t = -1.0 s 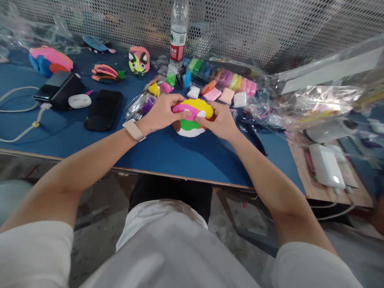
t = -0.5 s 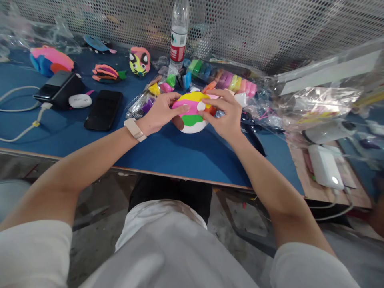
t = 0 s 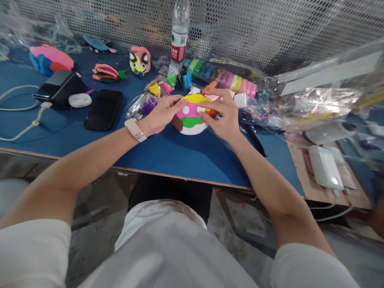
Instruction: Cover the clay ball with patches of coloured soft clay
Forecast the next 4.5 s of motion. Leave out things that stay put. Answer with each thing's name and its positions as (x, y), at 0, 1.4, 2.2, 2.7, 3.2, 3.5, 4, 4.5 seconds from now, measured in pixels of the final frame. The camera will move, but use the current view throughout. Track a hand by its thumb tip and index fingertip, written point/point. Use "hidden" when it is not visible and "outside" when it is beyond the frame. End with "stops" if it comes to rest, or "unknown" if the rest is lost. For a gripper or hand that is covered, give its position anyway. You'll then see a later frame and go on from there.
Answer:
multicoloured clay ball: (193, 114) (191, 118) (193, 117) (198, 113) (196, 118) (192, 137) stops
left hand: (192, 98)/(185, 109) (193, 100)/(186, 113) (198, 115)/(191, 111) (194, 103)/(191, 100) unknown
right hand: (198, 114)/(199, 107) (203, 113)/(199, 112) (201, 116)/(200, 112) (206, 109)/(201, 107) (200, 106)/(201, 109) (193, 125)/(191, 126) (194, 116)/(196, 122) (196, 116)/(197, 115)

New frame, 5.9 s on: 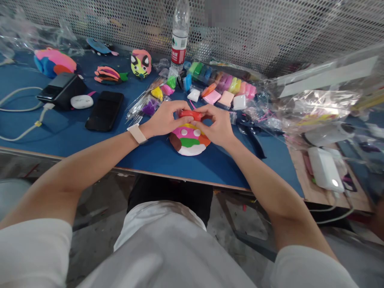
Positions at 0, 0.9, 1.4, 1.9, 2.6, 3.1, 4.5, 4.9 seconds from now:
plastic packet of red clay: (191, 116) (195, 113) (194, 115) (193, 114) (194, 113) (196, 113) (194, 110) (188, 109)
left hand: (195, 119)/(189, 118) (197, 113)/(181, 119) (196, 118)/(182, 122) (196, 118)/(181, 122) (198, 123)/(184, 124) (197, 115)/(184, 119) stops
right hand: (189, 122)/(192, 115) (197, 113)/(198, 113) (196, 118)/(198, 117) (192, 123)/(193, 123) (198, 114)/(198, 117) (200, 110)/(199, 114) (197, 111)/(204, 105) (190, 120)/(190, 121)

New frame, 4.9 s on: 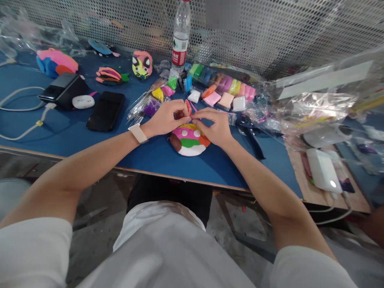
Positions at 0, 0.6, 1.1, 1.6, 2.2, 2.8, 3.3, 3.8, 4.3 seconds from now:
left hand: (192, 120)/(185, 121) (193, 124)/(186, 127) (195, 124)/(185, 127) (194, 121)/(186, 124) (188, 116)/(187, 119) (195, 130)/(197, 107) (194, 119)/(192, 105) (196, 122)/(193, 107) (191, 117)/(191, 106)
right hand: (190, 121)/(190, 122) (190, 122)/(194, 124) (190, 122)/(195, 123) (196, 119)/(197, 121) (196, 121)/(202, 122) (204, 109)/(204, 115) (200, 117)/(197, 111) (195, 123)/(189, 113) (197, 118)/(190, 106)

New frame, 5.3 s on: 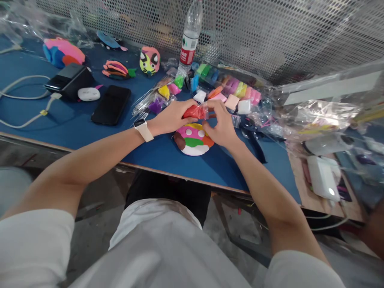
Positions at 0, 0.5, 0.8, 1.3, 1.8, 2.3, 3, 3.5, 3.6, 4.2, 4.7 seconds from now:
plastic packet of red clay: (196, 112) (196, 112) (194, 112) (195, 115) (196, 114) (197, 115) (201, 116) (200, 114) (200, 114) (199, 119) (185, 95)
left hand: (195, 119)/(196, 112) (194, 119)/(196, 111) (193, 118)/(194, 112) (191, 117)/(191, 112) (189, 115)/(192, 109) (189, 116)/(191, 113) (193, 118)/(194, 114) (193, 118)/(194, 110) (192, 117)/(194, 107) (191, 119)/(190, 117) (177, 98)/(177, 93)
right hand: (202, 122)/(199, 108) (202, 124)/(198, 111) (203, 123)/(199, 112) (197, 127)/(197, 117) (194, 127)/(198, 115) (196, 124)/(199, 118) (193, 120)/(201, 118) (194, 121)/(197, 115) (193, 121)/(194, 114) (191, 124)/(200, 124) (220, 101)/(217, 112)

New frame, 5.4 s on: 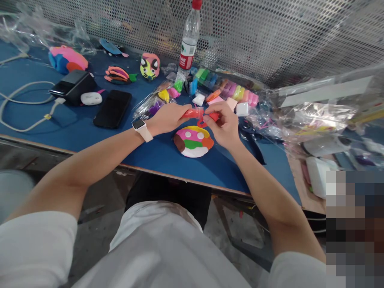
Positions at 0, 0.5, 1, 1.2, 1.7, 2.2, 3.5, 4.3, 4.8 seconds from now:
plastic packet of red clay: (193, 113) (194, 117) (194, 121) (193, 121) (195, 122) (186, 102) (194, 112) stops
lump of red clay: (213, 117) (215, 118) (212, 122) (210, 123) (205, 126) (232, 114) (220, 120) stops
left hand: (188, 116)/(188, 114) (191, 119)/(190, 117) (189, 122)/(188, 121) (190, 123)/(189, 122) (192, 124)/(189, 122) (187, 106)/(184, 108) (203, 118)/(192, 120) (203, 111)/(198, 116) (203, 111)/(197, 117)
right hand: (204, 117)/(203, 112) (202, 118)/(201, 115) (197, 126)/(199, 121) (196, 127)/(197, 121) (196, 124)/(193, 122) (250, 88)/(235, 110) (204, 110)/(204, 116) (198, 118)/(204, 117) (199, 117)/(202, 119)

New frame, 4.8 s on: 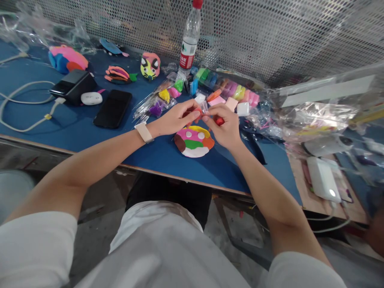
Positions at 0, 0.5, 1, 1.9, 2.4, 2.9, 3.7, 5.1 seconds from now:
plastic packet of red clay: (196, 110) (194, 117) (196, 118) (192, 114) (185, 111) hidden hidden hidden
lump of red clay: (220, 121) (222, 120) (219, 123) (222, 120) (216, 114) (204, 123) (201, 117) (201, 115)
left hand: (204, 112)/(198, 117) (203, 111)/(196, 115) (201, 116)/(196, 118) (197, 105)/(191, 110) (193, 112)/(196, 102) (204, 131)/(210, 119) (203, 125)/(206, 112) (205, 122)/(200, 120)
right hand: (200, 117)/(203, 119) (204, 113)/(212, 108) (202, 118)/(212, 111) (205, 112)/(212, 111) (205, 114)/(208, 98) (192, 122)/(197, 101) (204, 115)/(202, 113) (203, 114)/(199, 114)

